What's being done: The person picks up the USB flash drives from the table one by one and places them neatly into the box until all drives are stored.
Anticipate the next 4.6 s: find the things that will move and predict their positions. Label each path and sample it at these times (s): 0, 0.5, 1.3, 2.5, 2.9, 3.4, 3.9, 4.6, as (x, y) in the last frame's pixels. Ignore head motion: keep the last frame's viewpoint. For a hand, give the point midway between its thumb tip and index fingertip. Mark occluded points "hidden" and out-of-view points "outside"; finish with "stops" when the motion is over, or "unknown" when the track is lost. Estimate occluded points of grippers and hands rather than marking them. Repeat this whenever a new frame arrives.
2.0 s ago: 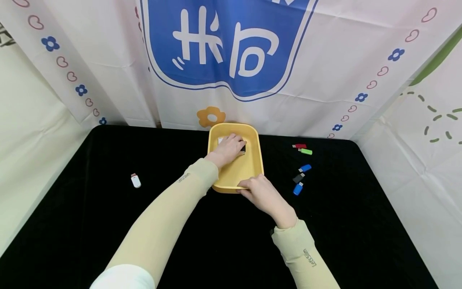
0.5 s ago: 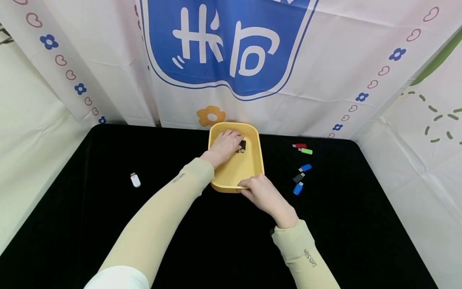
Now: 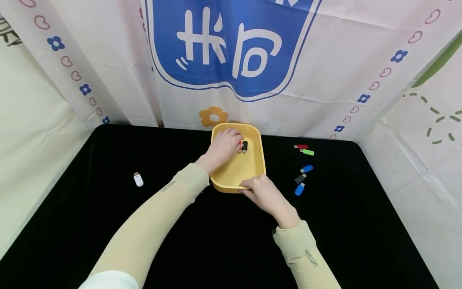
white USB flash drive with red trim: (138, 180) (138, 180) (138, 180) (138, 180) (138, 180) (140, 182) (144, 178) (156, 165)
left hand: (236, 142) (233, 145) (206, 144) (148, 160) (134, 169) (135, 180) (141, 178) (156, 165)

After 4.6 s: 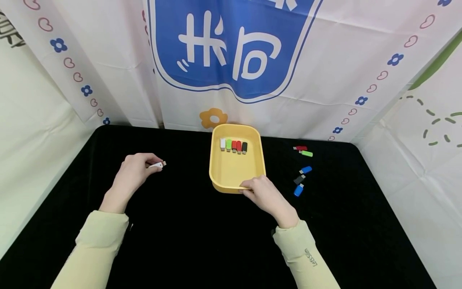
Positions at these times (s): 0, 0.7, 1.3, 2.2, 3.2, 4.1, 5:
white USB flash drive with red trim: (157, 165) (173, 156) (202, 147) (231, 151) (246, 155) (250, 156) (250, 154)
left hand: (157, 165) (170, 155) (200, 149) (228, 154) (242, 155) (245, 155) (248, 153)

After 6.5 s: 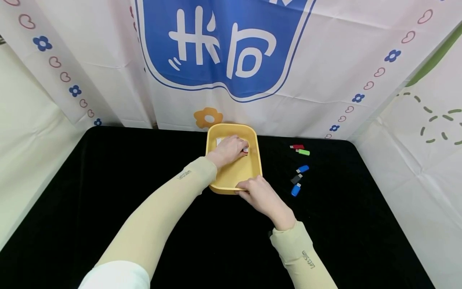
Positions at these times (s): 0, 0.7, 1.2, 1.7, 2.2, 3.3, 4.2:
left hand: (240, 151) (240, 149) (235, 144) (222, 145) (214, 148) (204, 163) (201, 167)

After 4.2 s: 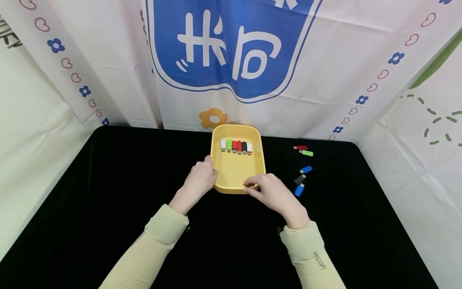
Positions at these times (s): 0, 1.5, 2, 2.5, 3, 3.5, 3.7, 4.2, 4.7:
blue USB flash drive: (300, 190) (298, 191) (298, 192) (297, 192) (297, 191) (287, 176) (284, 172) (279, 160) (266, 154)
right hand: (237, 189) (290, 190) (290, 192) (289, 193) (291, 192) (277, 176) (273, 172) (269, 161) (255, 156)

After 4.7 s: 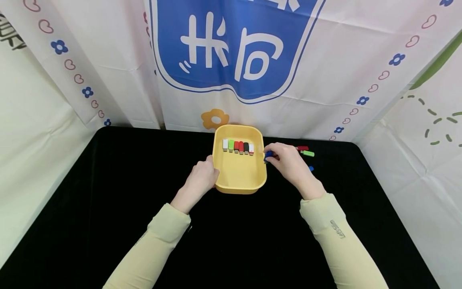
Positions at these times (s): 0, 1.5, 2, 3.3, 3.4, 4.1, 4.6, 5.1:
blue USB flash drive: (269, 155) (251, 167) (250, 166) hidden hidden hidden hidden hidden
right hand: (258, 157) (243, 164) (242, 164) (246, 161) (246, 162) (245, 161) (245, 161) (243, 157)

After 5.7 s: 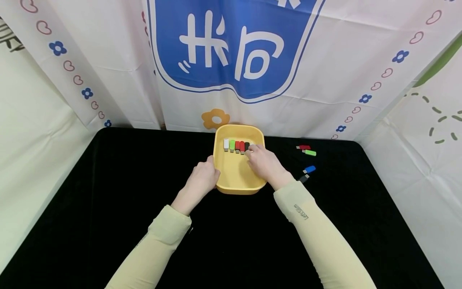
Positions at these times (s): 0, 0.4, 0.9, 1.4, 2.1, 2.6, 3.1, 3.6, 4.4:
right hand: (240, 157) (242, 158) (251, 163) (266, 165) (290, 173) (292, 178) (294, 182) (294, 185) (291, 174)

